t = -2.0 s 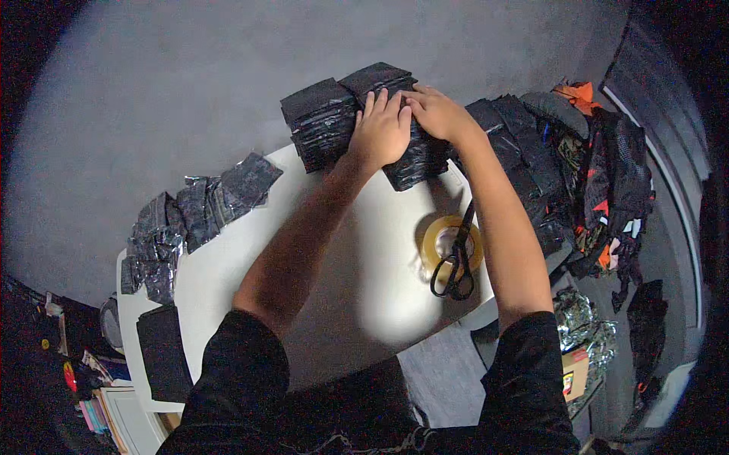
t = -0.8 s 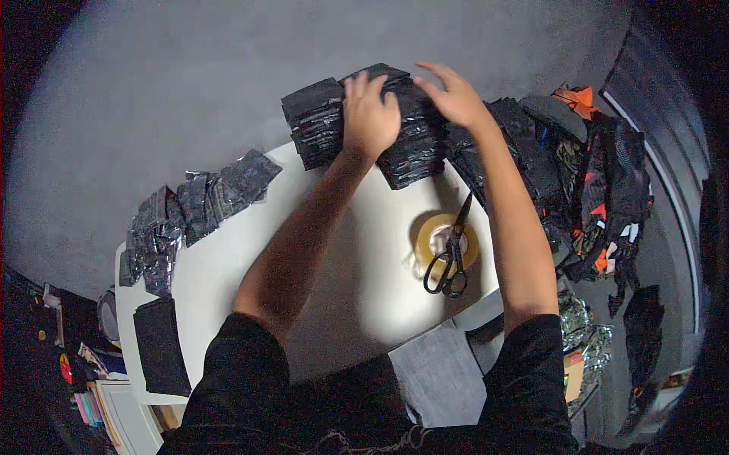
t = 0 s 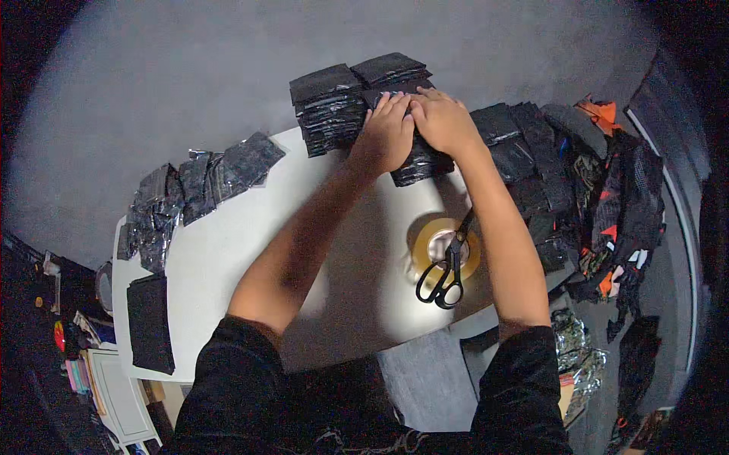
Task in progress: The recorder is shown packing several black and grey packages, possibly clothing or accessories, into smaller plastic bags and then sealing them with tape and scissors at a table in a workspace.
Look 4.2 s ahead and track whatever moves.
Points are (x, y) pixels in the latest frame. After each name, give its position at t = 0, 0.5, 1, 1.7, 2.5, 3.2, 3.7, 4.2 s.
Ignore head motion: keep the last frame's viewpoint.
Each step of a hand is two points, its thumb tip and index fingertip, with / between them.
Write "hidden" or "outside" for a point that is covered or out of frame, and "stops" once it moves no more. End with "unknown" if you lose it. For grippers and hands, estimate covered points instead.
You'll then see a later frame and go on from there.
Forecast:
black scissors: (450, 259) (450, 259) (450, 259) (450, 259) (450, 259) (450, 259) (450, 259) (431, 159)
roll of clear packing tape: (445, 249) (445, 249) (445, 249) (445, 249) (445, 249) (445, 249) (445, 249) (427, 159)
left hand: (410, 118)/(402, 96) (383, 87)/(416, 94) (435, 197)/(431, 204) (387, 202)/(386, 199) (374, 172)/(383, 160) (308, 144)/(302, 146) (318, 195)/(312, 197) (402, 156)/(415, 152)
right hand: (414, 106)/(413, 97) (453, 83)/(431, 100) (554, 153)/(554, 146) (413, 210)/(415, 201) (390, 187)/(403, 167) (339, 172)/(338, 167) (412, 178)/(420, 172) (413, 200)/(423, 179)

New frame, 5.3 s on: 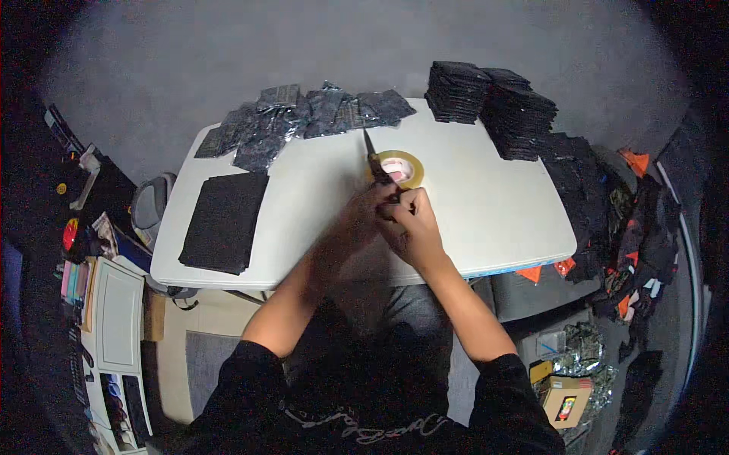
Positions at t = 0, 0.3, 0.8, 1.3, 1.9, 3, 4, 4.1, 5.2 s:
black scissors: (382, 176) (329, 157) (338, 204) stops
roll of clear packing tape: (396, 172) (412, 178) (409, 214) (430, 206) (419, 207) (445, 202) (455, 202) (455, 204) (468, 204)
left hand: (389, 184)/(399, 178) (337, 185)/(327, 174) (352, 212)/(341, 199) (382, 175)/(384, 185) (388, 202)/(392, 177) (388, 199)/(385, 199) (371, 187)/(365, 200) (371, 185)/(366, 201) (336, 163)/(348, 189)
right hand: (386, 222)/(396, 215) (425, 192)/(431, 173) (413, 215)/(417, 202) (450, 211)/(452, 194) (427, 229)/(426, 215) (433, 210)/(447, 201) (450, 214)/(453, 204) (449, 211)/(452, 201) (467, 210)/(470, 203)

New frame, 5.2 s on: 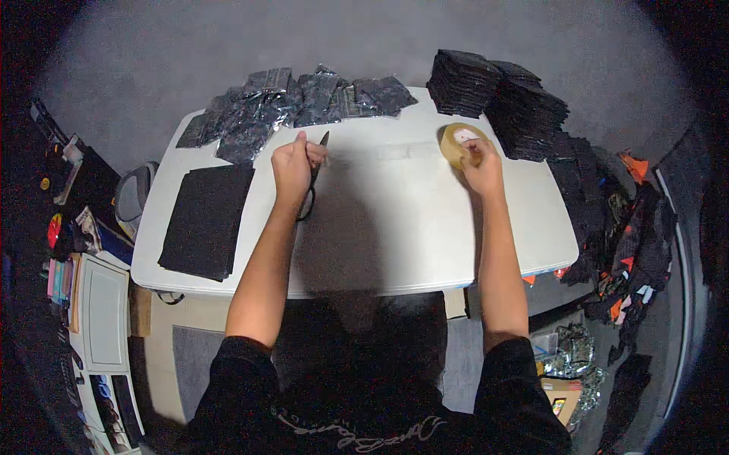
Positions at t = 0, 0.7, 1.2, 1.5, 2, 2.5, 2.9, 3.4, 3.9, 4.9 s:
black scissors: (314, 174) (314, 174) (314, 174) (314, 174) (314, 174) (314, 174) (314, 174) (314, 174) (319, 183) (348, 157)
left hand: (301, 131)/(321, 156) (283, 153)/(304, 179) (286, 170)/(303, 198) (287, 168)/(308, 193) (291, 172)/(307, 181) (339, 196)/(324, 179) (325, 188)/(318, 185) (308, 185)/(312, 179) (304, 162)/(315, 162) (302, 147)/(304, 141)
right hand: (463, 153)/(466, 143) (467, 151)/(470, 142) (444, 149)/(451, 137) (339, 197)/(337, 173) (341, 181)/(348, 177) (352, 175)/(355, 171) (349, 177)/(353, 171) (359, 207)/(361, 197) (301, 223)/(299, 213) (371, 225)/(366, 197)

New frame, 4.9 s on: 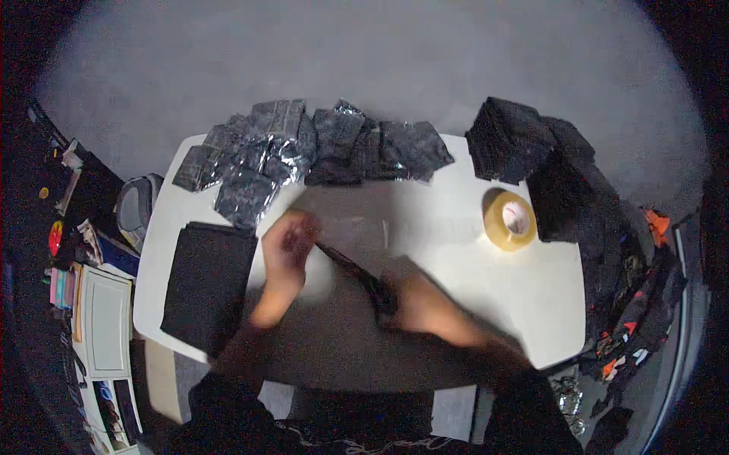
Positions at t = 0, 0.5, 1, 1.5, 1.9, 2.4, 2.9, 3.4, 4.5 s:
black scissors: (364, 278) (378, 249) (387, 253) (375, 258) (380, 253) (379, 252) (380, 254) (378, 252) (371, 256)
left hand: (310, 231)/(312, 224) (337, 241)/(338, 224) (313, 226)/(324, 215) (312, 223)/(307, 218) (320, 222)/(316, 224) (320, 221)/(317, 224) (317, 223)/(316, 228) (319, 224)/(318, 228) (313, 227)/(310, 234)
right hand: (382, 318)/(380, 284) (379, 292)/(384, 259) (399, 281)/(401, 258) (411, 275)/(402, 258) (412, 271)/(408, 253) (410, 269)/(408, 250) (411, 271)/(408, 253) (410, 272)/(410, 254) (394, 269)/(404, 252)

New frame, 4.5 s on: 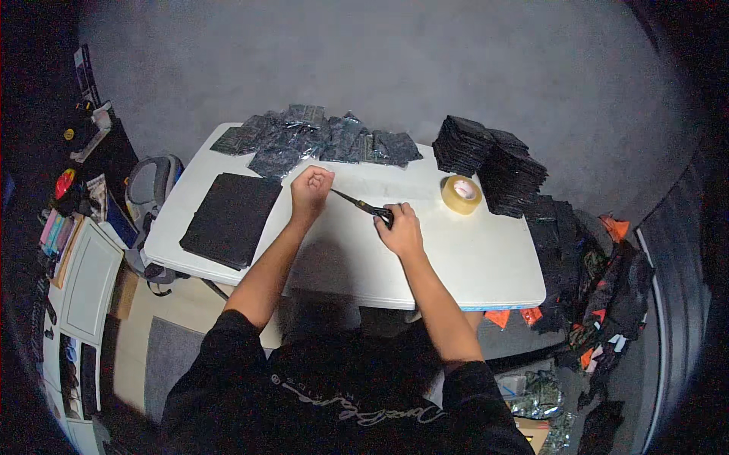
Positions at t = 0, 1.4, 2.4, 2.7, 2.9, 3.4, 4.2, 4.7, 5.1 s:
black scissors: (366, 207) (381, 232) (359, 230) stops
left hand: (332, 174)/(329, 178) (330, 171)/(339, 171) (327, 188)/(337, 187) (329, 191)/(341, 191) (327, 194)/(338, 194) (324, 198)/(335, 196) (322, 191)/(315, 170) (346, 186)/(339, 162) (345, 180)/(340, 161)
right hand: (382, 218)/(389, 209) (394, 249)/(371, 261) (359, 242)/(345, 253) (360, 242)/(345, 252) (360, 242)/(346, 253) (355, 244)/(347, 253) (353, 244)/(348, 257) (360, 243)/(349, 253) (359, 246)/(347, 255)

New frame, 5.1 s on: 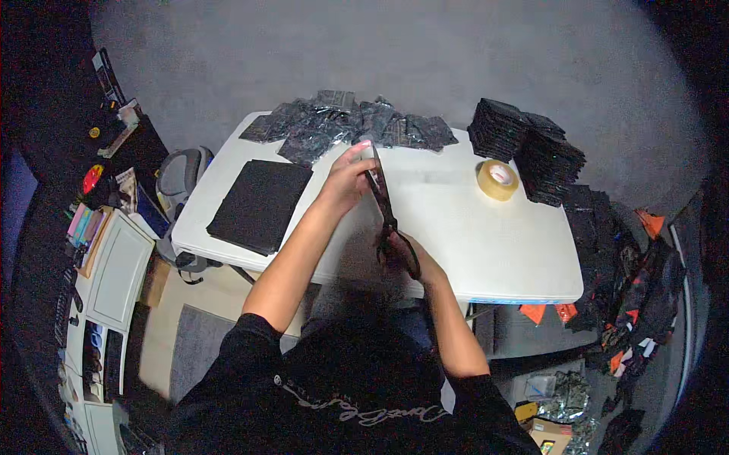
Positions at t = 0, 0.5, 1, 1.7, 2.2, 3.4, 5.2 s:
black scissors: (387, 214) (403, 226) (396, 211) (397, 209) (397, 208) (456, 216) (435, 223)
left hand: (375, 162)/(369, 143) (378, 154)/(364, 134) (379, 156)/(363, 138) (377, 159)/(362, 143) (366, 153)/(356, 138) (414, 216)/(395, 174) (395, 180)/(384, 134)
right hand: (390, 232)/(378, 241) (408, 242)/(397, 259) (395, 224)/(384, 237) (394, 224)/(386, 237) (394, 225)/(388, 239) (448, 233)/(447, 245) (433, 252)/(436, 248)

